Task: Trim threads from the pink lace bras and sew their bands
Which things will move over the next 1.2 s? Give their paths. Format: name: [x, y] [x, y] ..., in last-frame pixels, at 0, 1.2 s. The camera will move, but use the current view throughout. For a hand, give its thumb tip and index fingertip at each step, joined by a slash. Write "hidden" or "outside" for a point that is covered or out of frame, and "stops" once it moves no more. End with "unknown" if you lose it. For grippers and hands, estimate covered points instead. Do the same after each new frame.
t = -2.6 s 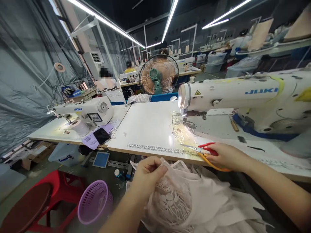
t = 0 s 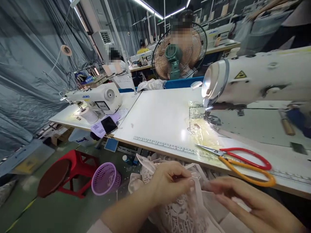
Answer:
pink lace bra: [190, 207] [192, 218]
left hand: [193, 183]/[190, 188] [170, 176]/[160, 174]
right hand: [212, 201]/[206, 189] [200, 221]/outside

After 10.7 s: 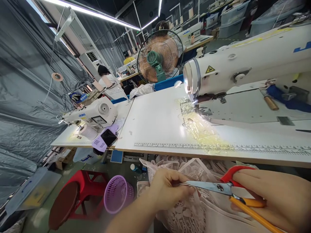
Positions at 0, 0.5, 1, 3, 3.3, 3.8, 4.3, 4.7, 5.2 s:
red and orange scissors: [233, 191] [244, 209] [256, 230] outside outside outside outside outside outside
pink lace bra: [199, 212] [201, 209] [207, 212] [197, 209] [241, 213] [270, 223] [271, 226] [273, 226] [273, 218]
left hand: [204, 191]/[201, 196] [198, 186]/[196, 189] [175, 174]/[170, 175] [157, 161]/[157, 163] [217, 189]/[223, 183] [263, 203]/[264, 211] [273, 206]/[267, 211] [275, 205]/[267, 202] [278, 201]/[254, 191]

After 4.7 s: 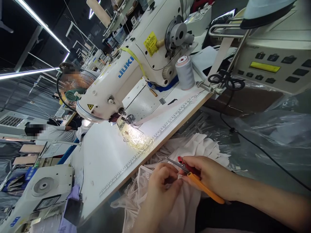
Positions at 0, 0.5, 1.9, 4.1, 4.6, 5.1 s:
red and orange scissors: [192, 176] [203, 177] [203, 181] hidden hidden hidden
pink lace bra: [182, 206] [176, 202] [174, 202] [119, 229] [89, 170] [112, 155]
left hand: [180, 181]/[176, 183] [174, 183]/[165, 186] [175, 181]/[164, 183] outside [95, 181]/[103, 174] [111, 169]/[113, 161]
right hand: [184, 178]/[193, 175] [200, 197]/[202, 178] [198, 193]/[208, 189] unknown

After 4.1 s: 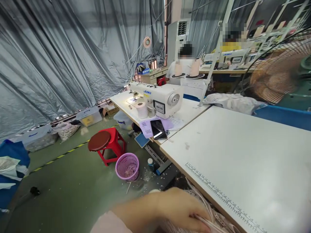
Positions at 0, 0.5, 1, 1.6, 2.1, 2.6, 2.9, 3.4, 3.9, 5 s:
pink lace bra: [207, 220] [248, 151] [263, 173] [276, 177] [286, 177] [284, 177] [282, 173] [283, 176] [289, 181] [308, 201]
left hand: outside/[207, 230] [243, 170]/[246, 174] [230, 168]/[243, 170] outside/[291, 225] [269, 196]/[270, 200] [301, 229]/[301, 210] [302, 227]/[300, 201] [305, 208]/[294, 203] [294, 223]/[286, 215] outside/[291, 230]

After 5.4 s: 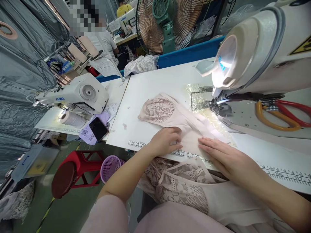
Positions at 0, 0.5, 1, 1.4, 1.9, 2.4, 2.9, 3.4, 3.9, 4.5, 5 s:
right hand: [208, 153]/[198, 147] [214, 144]/[206, 141] [215, 148]/[214, 151] [215, 144]/[213, 147] [216, 144]/[214, 148] [215, 144]/[213, 147] [214, 148]/[213, 148] [214, 148]/[213, 147] [214, 145]/[212, 146] [218, 142]/[214, 144] [218, 142]/[214, 145]

